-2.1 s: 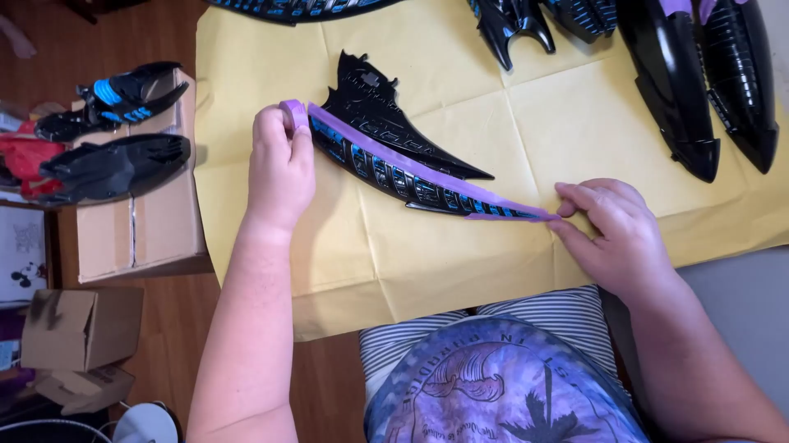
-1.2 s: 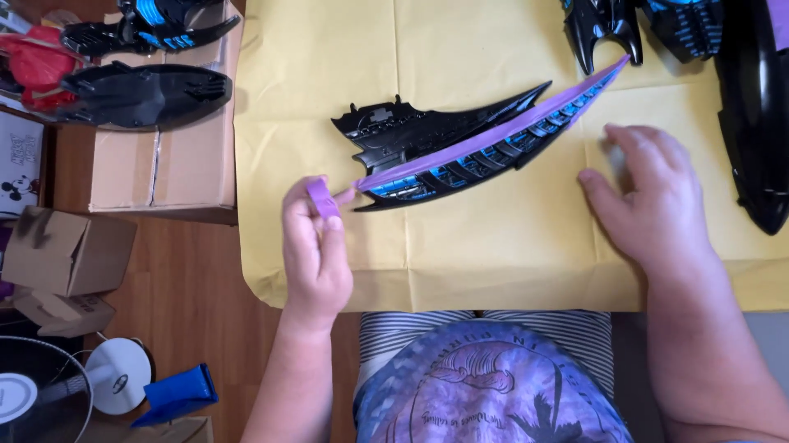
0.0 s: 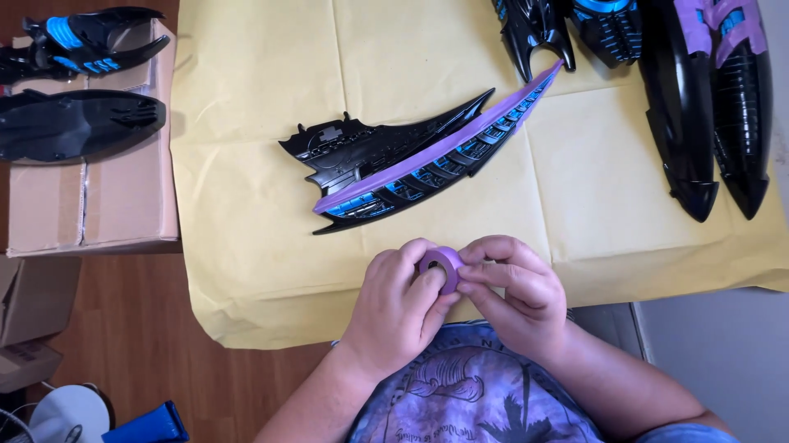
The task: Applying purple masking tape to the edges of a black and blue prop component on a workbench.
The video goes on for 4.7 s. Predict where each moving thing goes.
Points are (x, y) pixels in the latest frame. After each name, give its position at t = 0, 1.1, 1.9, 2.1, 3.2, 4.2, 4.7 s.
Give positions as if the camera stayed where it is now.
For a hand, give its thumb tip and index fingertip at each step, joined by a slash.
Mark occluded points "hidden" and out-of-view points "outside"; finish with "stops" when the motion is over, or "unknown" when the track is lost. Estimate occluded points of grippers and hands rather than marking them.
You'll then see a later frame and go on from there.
black and blue wing-shaped prop piece: (409, 155) (409, 155) (409, 155) (409, 155) (387, 179) (393, 202) (393, 202)
roll of purple masking tape: (440, 269) (453, 246) (468, 223) (490, 191) (438, 240) (444, 277) hidden
left hand: (458, 290)/(437, 282) (474, 263)/(455, 251) (487, 233)/(455, 246) (509, 204)/(480, 210) (442, 227)/(422, 237) (457, 260)/(456, 252) (450, 250)/(441, 258)
right hand: (464, 281)/(463, 274) (524, 224)/(530, 225) (545, 166)/(552, 162) (542, 122)/(548, 116) (517, 216)/(524, 214) (545, 232)/(551, 238) (524, 212)/(530, 220)

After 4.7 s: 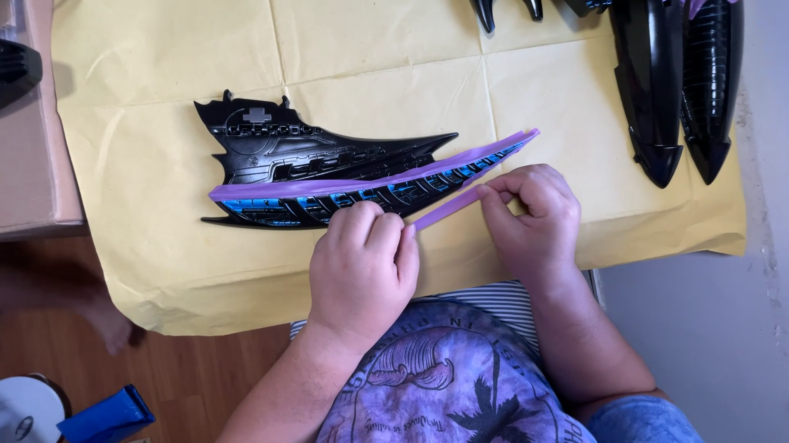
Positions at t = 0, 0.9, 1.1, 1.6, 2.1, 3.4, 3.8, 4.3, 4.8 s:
left hand: (405, 226)/(395, 235) (412, 217)/(403, 219) (413, 218)/(403, 218) (418, 219)/(408, 215) (415, 217)/(409, 208) (406, 211)/(402, 201) stops
right hand: (486, 181)/(492, 191) (492, 172)/(494, 182) (492, 174)/(496, 182) (494, 171)/(497, 181) (494, 170)/(497, 180) (492, 168)/(494, 176) (495, 170)/(497, 178) (511, 140)/(520, 125) (443, 190)/(451, 153)

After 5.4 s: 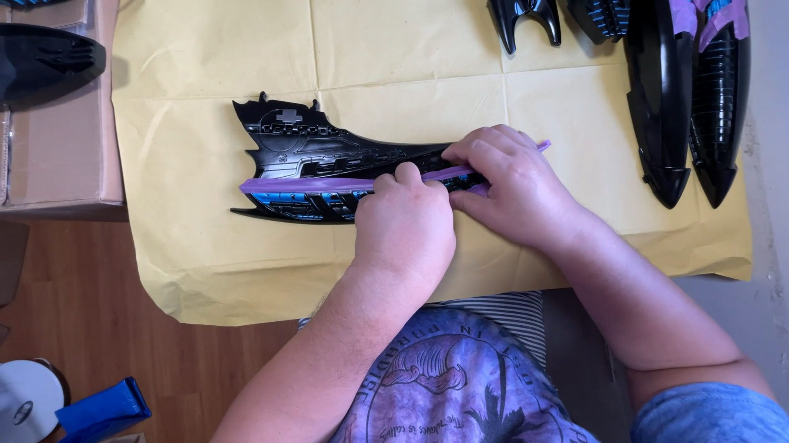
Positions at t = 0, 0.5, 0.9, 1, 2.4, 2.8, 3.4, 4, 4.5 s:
roll of purple masking tape: hidden hidden (423, 225) (413, 232) hidden hidden (391, 238) (387, 236) (399, 256)
left hand: (426, 208)/(420, 202) (430, 209)/(420, 199) (423, 227)/(403, 206) (420, 228)/(400, 223) (393, 216)/(381, 235) (400, 220)/(388, 241) (390, 220)/(380, 234) (391, 218)/(381, 233) (408, 229)/(399, 245)
right hand: (446, 201)/(450, 159) (441, 195)/(439, 176) (441, 205)/(434, 165) (441, 205)/(435, 164) (443, 195)/(434, 166) (442, 195)/(435, 167) stops

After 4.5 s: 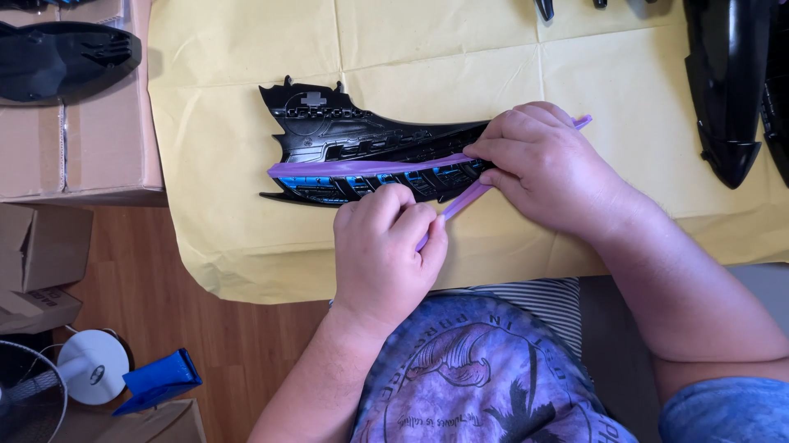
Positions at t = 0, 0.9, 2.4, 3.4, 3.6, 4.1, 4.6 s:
roll of purple masking tape: (423, 241) (412, 217) hidden (376, 223) (377, 222) (379, 215) hidden
left hand: (432, 213)/(423, 230) (412, 202)/(402, 219) (413, 204)/(401, 211) (383, 201)/(372, 214) stops
right hand: (484, 171)/(466, 153) (483, 172)/(467, 153) (421, 191)/(439, 159) (422, 188)/(439, 161) (422, 189)/(440, 162) (399, 192)/(448, 173) (392, 191)/(409, 160)

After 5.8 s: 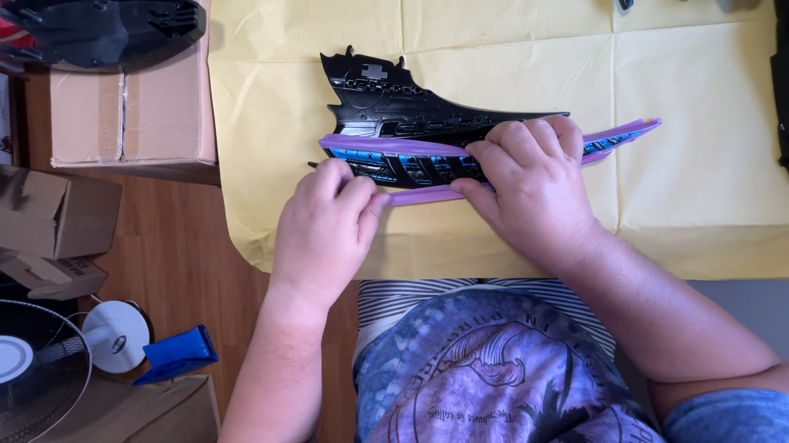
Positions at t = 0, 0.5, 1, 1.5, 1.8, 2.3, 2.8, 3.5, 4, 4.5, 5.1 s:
left hand: (385, 194)/(362, 203) (380, 191)/(361, 199) (388, 194)/(364, 211) (386, 190)/(354, 208) (385, 185)/(358, 205) (385, 193)/(364, 212) (384, 191)/(365, 207) (381, 184)/(358, 201) stops
right hand: (452, 180)/(472, 149) (452, 180)/(470, 151) (452, 181)/(470, 150) (437, 184)/(470, 153) (438, 186)/(471, 154) (443, 181)/(467, 152) (445, 178)/(466, 154) (446, 179)/(464, 156) (446, 177)/(464, 157) (417, 188)/(440, 150) (421, 181)/(436, 156)

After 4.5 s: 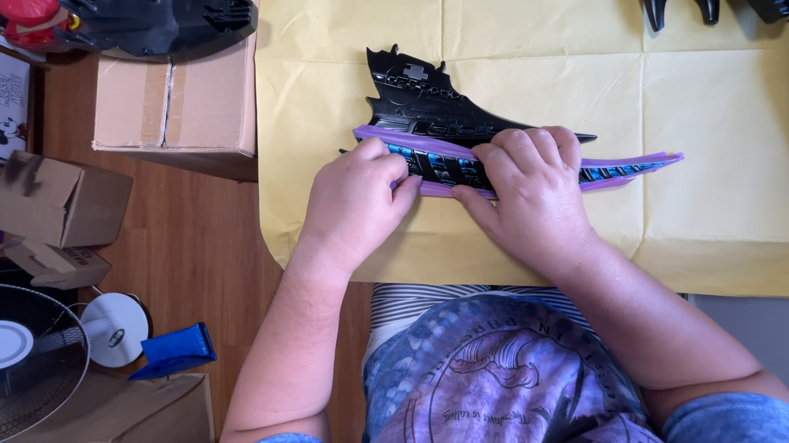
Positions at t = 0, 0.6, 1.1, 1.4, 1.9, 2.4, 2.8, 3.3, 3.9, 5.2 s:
black and blue wing-shaped prop piece: (467, 139) (465, 139) (451, 136) (437, 132) stops
left hand: (416, 179)/(391, 195) (416, 179)/(389, 195) (415, 180)/(389, 194) (415, 180)/(390, 195) (407, 185)/(383, 200) (403, 172)/(382, 188) (406, 176)/(385, 188) (400, 175)/(388, 187) stops
right hand: (451, 187)/(476, 151) (454, 180)/(471, 157) (435, 180)/(458, 135) (429, 179)/(444, 125) (440, 178)/(445, 129) (439, 179)/(446, 132) (440, 180)/(445, 131) (429, 177)/(442, 127) (416, 176)/(438, 125) (434, 172)/(440, 130)

